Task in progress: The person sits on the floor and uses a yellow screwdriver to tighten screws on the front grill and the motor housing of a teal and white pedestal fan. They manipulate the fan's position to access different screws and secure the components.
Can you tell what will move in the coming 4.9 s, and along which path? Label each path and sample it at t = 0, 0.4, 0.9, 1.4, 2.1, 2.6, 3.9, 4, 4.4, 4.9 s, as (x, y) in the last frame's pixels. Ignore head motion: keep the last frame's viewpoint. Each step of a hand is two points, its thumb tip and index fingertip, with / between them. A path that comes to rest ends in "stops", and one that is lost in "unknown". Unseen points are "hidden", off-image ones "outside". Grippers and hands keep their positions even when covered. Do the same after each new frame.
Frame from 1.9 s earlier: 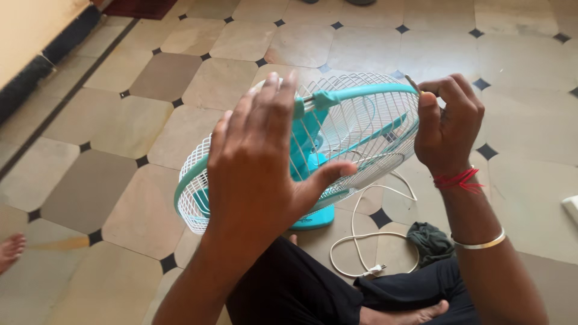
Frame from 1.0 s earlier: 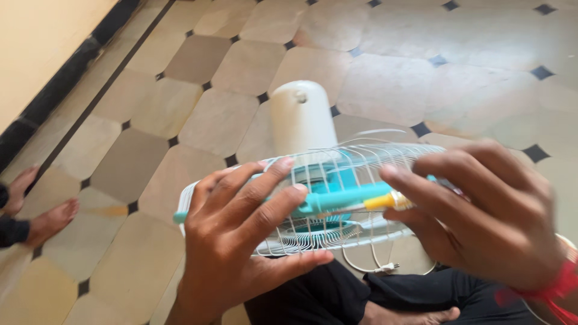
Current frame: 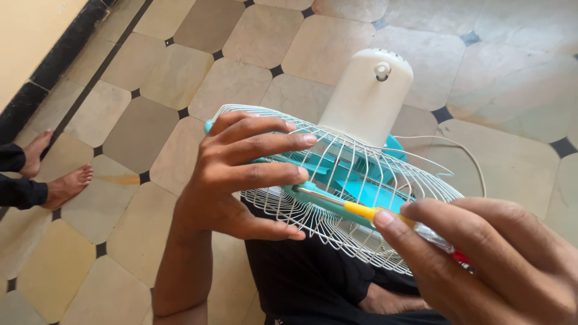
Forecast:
teal and white pedestal fan: (343, 167) (362, 172) (369, 170) (354, 163) (296, 165) (292, 156) (279, 154) (279, 154) (278, 156) (270, 158)
yellow screwdriver: (379, 216) (375, 229) (366, 230) (377, 206) (411, 155) (387, 150) (393, 126) (385, 126) (372, 137) (412, 113)
left hand: (306, 238)/(304, 178) (314, 247)/(312, 188) (322, 243)/(323, 185) (330, 239)/(303, 152) (337, 219)/(285, 146) (342, 218)/(285, 148) (345, 207)/(296, 129) (347, 210)/(299, 135) (346, 209)/(297, 130) (294, 158)/(277, 137)
right hand: (393, 293)/(384, 228) (397, 291)/(378, 247) (395, 300)/(375, 249) (404, 249)/(393, 211) (417, 168)/(406, 138) (408, 156)/(386, 138) (418, 134)/(352, 129) (405, 122)/(346, 130) (407, 145)/(357, 135) (433, 115)/(366, 112)

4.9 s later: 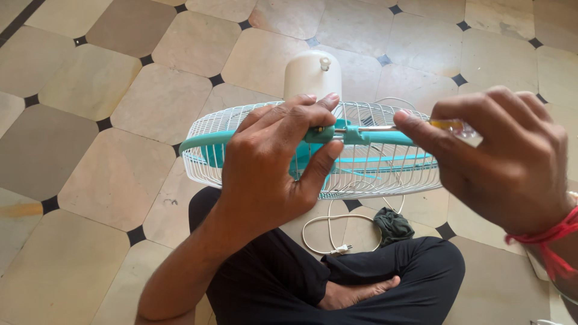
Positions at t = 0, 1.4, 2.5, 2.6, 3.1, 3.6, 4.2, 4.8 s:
teal and white pedestal fan: (313, 140) (308, 143) (299, 144) (300, 144) (308, 143) (320, 144) stops
yellow screwdriver: (432, 126) (420, 149) (440, 143) (440, 149) (414, 150) (416, 147) (410, 149) (428, 138)
left hand: (339, 144)/(328, 120) (336, 148)/(328, 131) (333, 154)/(327, 137) (333, 153)/(329, 139) (332, 143)/(328, 129) (337, 150)/(333, 135) (335, 148)/(334, 134) (343, 133)/(342, 121)
right hand: (442, 131)/(398, 118) (403, 155)/(401, 142) (432, 159)/(420, 147) (438, 161)/(410, 145) (396, 173)/(396, 140) (448, 150)/(420, 128) (443, 157)/(410, 137) (408, 162)/(418, 132)

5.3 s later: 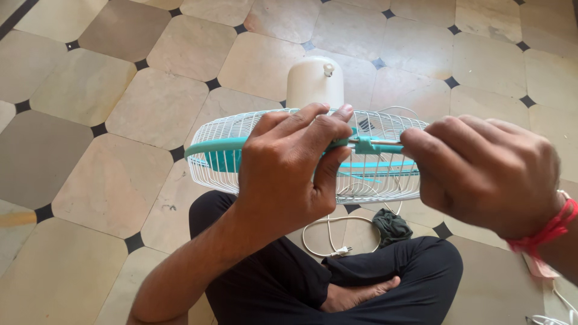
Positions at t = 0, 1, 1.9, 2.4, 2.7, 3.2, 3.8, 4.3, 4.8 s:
teal and white pedestal fan: (316, 144) (321, 153) (322, 149) (322, 151) (327, 154) (332, 151) (339, 142) (348, 142) (352, 144)
yellow screwdriver: (399, 144) (447, 149) (436, 153) (459, 152) (481, 130) (432, 144) (396, 146) (384, 157) (384, 154)
left hand: (343, 147)/(347, 128) (343, 171)/(315, 101) (329, 182)/(282, 106) (319, 178)/(279, 89) (323, 185)/(288, 90) (359, 182)/(339, 116) (310, 168)/(306, 115) (310, 169)/(306, 121) (314, 171)/(311, 122)
right hand: (426, 151)/(410, 138) (407, 153)/(422, 122) (386, 196)/(426, 121) (402, 201)/(438, 119) (475, 139)/(461, 123) (444, 160)/(449, 129) (420, 161)/(412, 144) (399, 185)/(399, 157) (402, 170)/(402, 153)

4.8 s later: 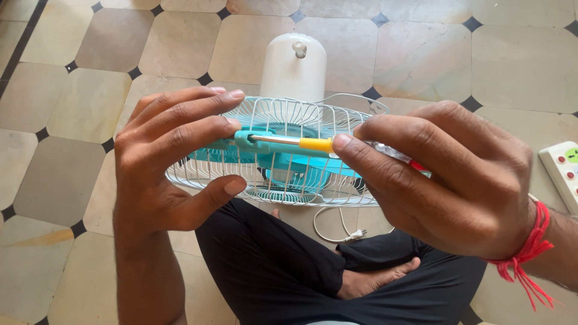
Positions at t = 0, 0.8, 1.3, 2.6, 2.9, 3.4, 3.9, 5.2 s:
teal and white pedestal fan: (292, 140) (281, 146) (258, 160) (205, 173) (219, 171) (234, 161) (252, 154) (253, 134)
yellow screwdriver: (327, 145) (337, 142) (332, 147) (338, 136) (362, 136) (376, 100) (372, 144) hidden
left hand: (251, 180)/(234, 127) (260, 185)/(241, 127) (256, 190)/(238, 133) (220, 167)/(204, 154) (232, 165)/(218, 157) (225, 124)/(213, 103) (282, 185)/(214, 114) (200, 156)/(188, 144)
right hand: (359, 158)/(341, 144) (375, 163)/(351, 138) (381, 151)/(342, 137) (367, 145)/(334, 121) (363, 140)/(361, 132) (355, 142)/(370, 104) (333, 184)/(353, 99) (346, 201)/(349, 188)

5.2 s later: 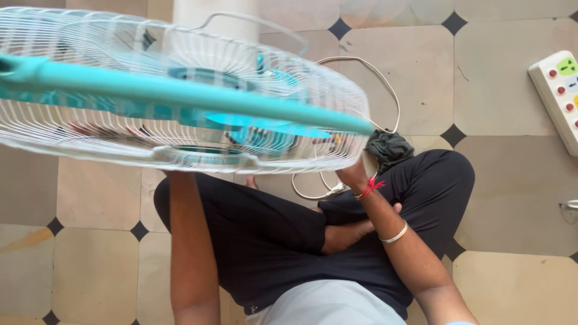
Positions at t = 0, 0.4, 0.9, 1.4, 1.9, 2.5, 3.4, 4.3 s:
teal and white pedestal fan: (203, 95) (162, 95) (169, 92) (160, 94) (175, 73) (170, 77) (224, 101) (214, 104)
yellow screwdriver: hidden (309, 164) (321, 130) (255, 62) (293, 100) (303, 113) (314, 120) (318, 116)
left hand: (143, 135)/(127, 119) (121, 106)/(128, 92) (157, 176)/(142, 168) (166, 147)/(180, 140) (144, 110)/(158, 101) (186, 151)/(192, 141) (266, 97)/(275, 101) (266, 101)/(259, 104)
right hand: (325, 155)/(326, 140) (297, 179)/(295, 157) (309, 134)/(305, 127) (243, 60)/(240, 63) (279, 103)/(283, 88) (291, 120)/(292, 103) (306, 127)/(303, 119) (307, 123)/(307, 115)

